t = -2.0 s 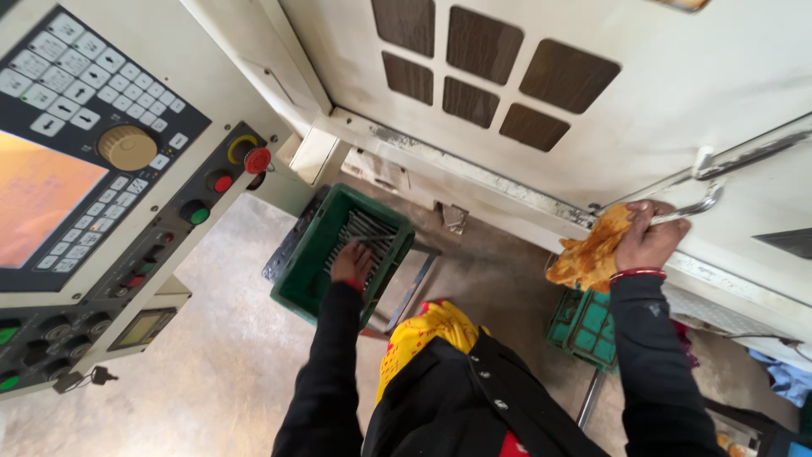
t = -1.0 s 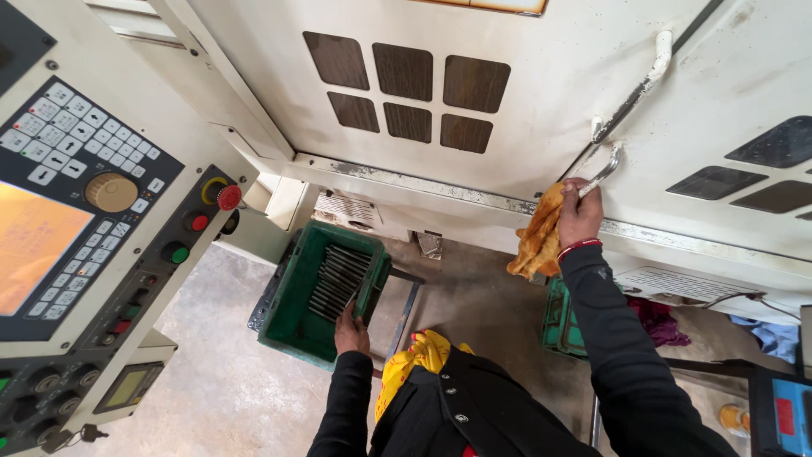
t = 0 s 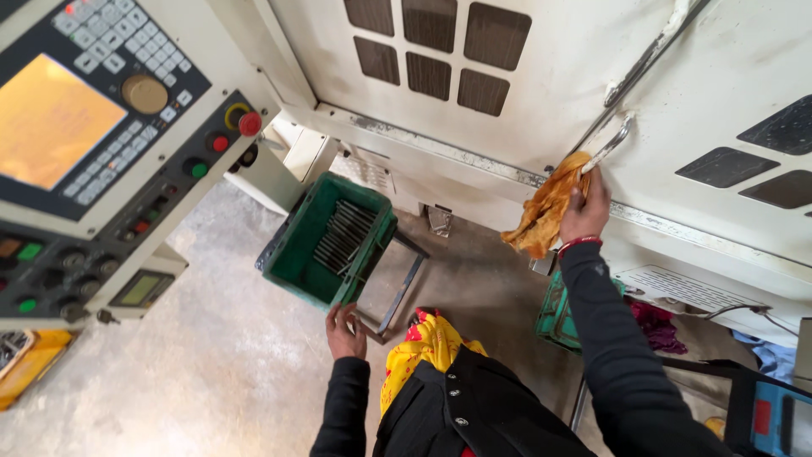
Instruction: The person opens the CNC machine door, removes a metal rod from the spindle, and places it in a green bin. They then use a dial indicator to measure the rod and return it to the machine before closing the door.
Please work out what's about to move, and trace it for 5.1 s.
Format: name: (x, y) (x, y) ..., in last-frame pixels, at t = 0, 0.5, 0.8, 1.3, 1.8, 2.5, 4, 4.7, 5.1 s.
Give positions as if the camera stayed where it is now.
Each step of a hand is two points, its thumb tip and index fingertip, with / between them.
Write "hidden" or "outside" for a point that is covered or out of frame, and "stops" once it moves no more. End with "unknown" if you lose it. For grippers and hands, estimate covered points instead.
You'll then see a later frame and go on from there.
orange cloth rag: (547, 209) (464, 341) (423, 303) (424, 316) (610, 136) (580, 141) (586, 147) (404, 335) (454, 382)
left hand: (358, 310)/(354, 296) (399, 341)/(399, 332) (453, 325)/(459, 293) (429, 343)/(441, 325) (348, 366)/(345, 343) (423, 347)/(429, 326) (379, 324)/(357, 280) (448, 347)/(455, 320) (473, 435)/(471, 416)
right hand: (576, 187)/(593, 157) (468, 344)/(452, 332) (432, 308)/(414, 291) (428, 287)/(419, 284) (621, 117)/(664, 74) (615, 85)/(625, 81) (618, 116)/(644, 97) (397, 332)/(390, 314) (453, 378)/(435, 356)

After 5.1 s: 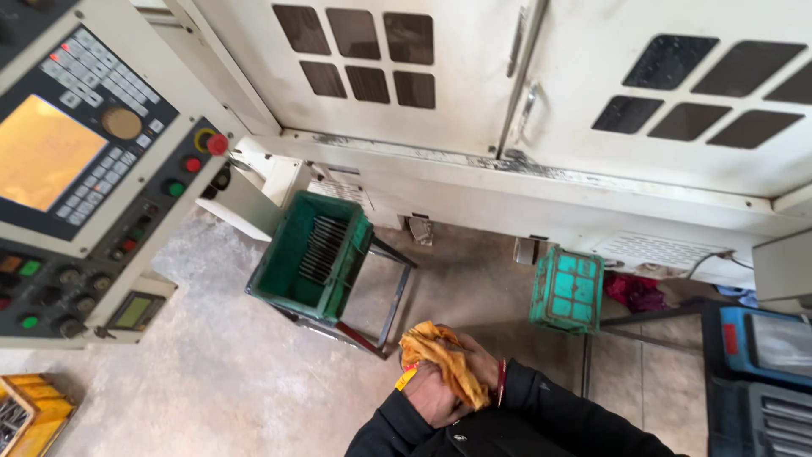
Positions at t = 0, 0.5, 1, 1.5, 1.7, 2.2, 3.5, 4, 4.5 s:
orange cloth rag: (443, 359) (483, 381) (487, 393) (493, 379) (493, 388) (489, 391) (422, 317) (429, 316) (429, 318)
left hand: (469, 407)/(465, 390) (466, 401)/(469, 403) (502, 426)/(499, 400) (501, 435)/(502, 405) (495, 421)/(482, 380) (494, 413)/(491, 383) (422, 351)/(424, 302) (427, 350)/(431, 300) (429, 354)/(428, 301)
right hand: (438, 352)/(421, 337) (493, 351)/(462, 339) (485, 383)/(477, 376) (490, 360)/(489, 341) (492, 389)/(484, 358) (484, 372)/(474, 366) (558, 34)/(557, 46) (566, 38)/(571, 40) (562, 50)/outside

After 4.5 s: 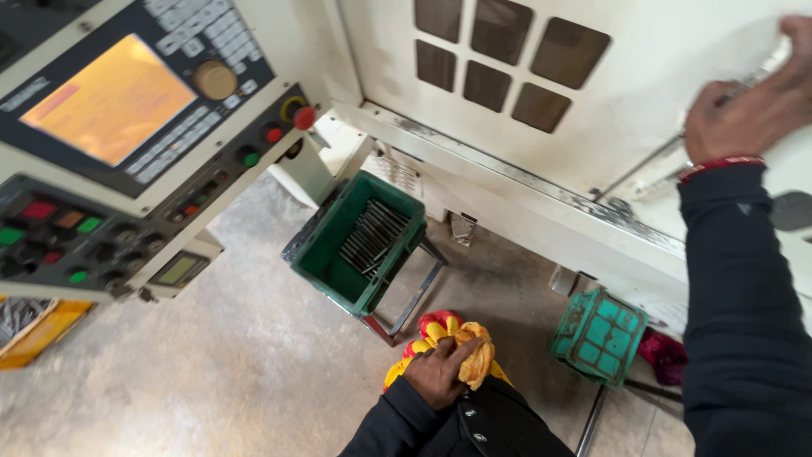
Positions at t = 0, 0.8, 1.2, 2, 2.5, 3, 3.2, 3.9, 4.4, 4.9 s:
orange cloth rag: (475, 354) (497, 323) (590, 339) outside outside stops
left hand: (463, 388)/(478, 335) (492, 344)/(490, 302) (564, 239)/(584, 191) (616, 135)/(648, 125) (620, 142)/(657, 132) (632, 133)/(658, 130) (637, 134)/(662, 131) (629, 140)/(661, 132) (633, 143)/(662, 133) (637, 142)/(667, 132)
right hand: (736, 104)/(783, 44) (500, 322)/(496, 292) (574, 344)/(591, 318) outside outside outside outside outside outside outside

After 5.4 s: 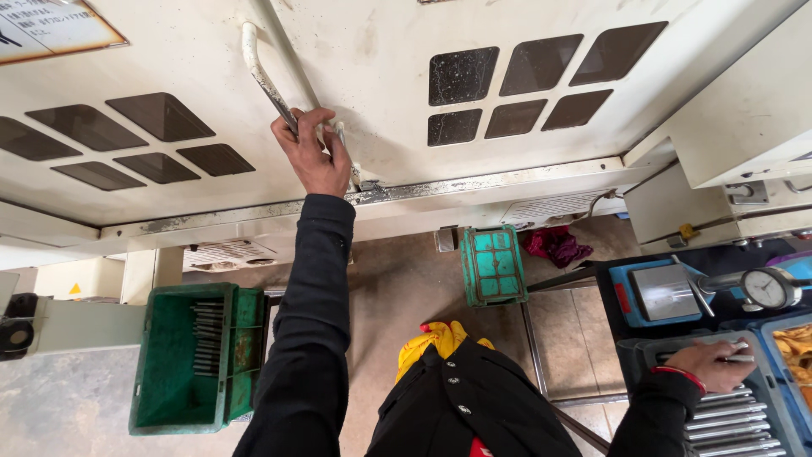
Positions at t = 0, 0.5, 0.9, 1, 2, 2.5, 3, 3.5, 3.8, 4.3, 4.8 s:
steel rod: (733, 359) (729, 343) (727, 346) (727, 346) (728, 346) (726, 347) (727, 343) (719, 345) (727, 344) (722, 337) (485, 301)
steel rod: (731, 348) (718, 337) (719, 339) (719, 339) (718, 339) (717, 339) (718, 336) (719, 336) (720, 337) (715, 331) (480, 293)
left hand: (323, 131)/(328, 113) (325, 132)/(332, 113) (324, 134)/(333, 116) (324, 133)/(333, 116) (327, 140)/(342, 129) (327, 139)/(341, 132) (327, 142)/(340, 136) (327, 144)/(341, 137) (328, 144)/(342, 136) (333, 141)/(346, 132) (415, 280)/(428, 285)
right hand: (736, 342)/(752, 340) (725, 323)/(743, 338) (725, 322)/(745, 339) (725, 323)/(745, 338) (721, 324)/(734, 335) (722, 324)/(735, 333) (722, 323)/(735, 332) (724, 320)/(744, 332) (723, 323)/(738, 335) (716, 319)/(738, 334) (479, 301)/(474, 289)

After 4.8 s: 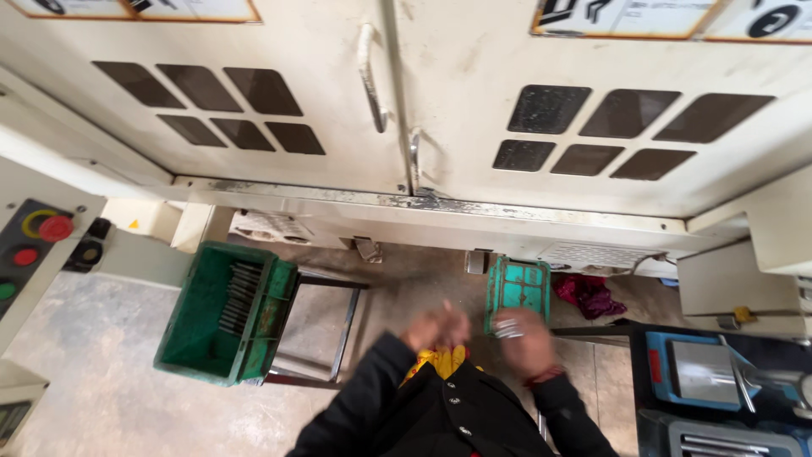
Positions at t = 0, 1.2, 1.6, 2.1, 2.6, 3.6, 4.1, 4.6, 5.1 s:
steel rod: (510, 334) (448, 252) (455, 143) (449, 146) (439, 160) (450, 161) (465, 160) (480, 160) (484, 165)
steel rod: (506, 325) (328, 293) (323, 305) (376, 118) (387, 124) (383, 128) (377, 126) stops
cream sliding machine door with short handle: (628, 113) (628, 113) (628, 113) (628, 113) (633, 121) (656, 121) (681, 121) (700, 122) (707, 124)
left hand: (444, 295)/(455, 304) (351, 287)/(363, 276) (345, 283)/(362, 288) (391, 107)/(393, 85) (404, 104)/(425, 127) (395, 102)/(414, 130) (387, 100)/(408, 129) (392, 103)/(408, 125) (391, 109)/(408, 127)
right hand: (503, 333)/(502, 319) (419, 257)/(412, 254) (442, 129)/(441, 122) (439, 129)/(437, 131) (430, 143)/(432, 146) (443, 153)/(439, 146) (458, 152)/(451, 143) (472, 152)/(466, 144) (475, 155)/(469, 149)

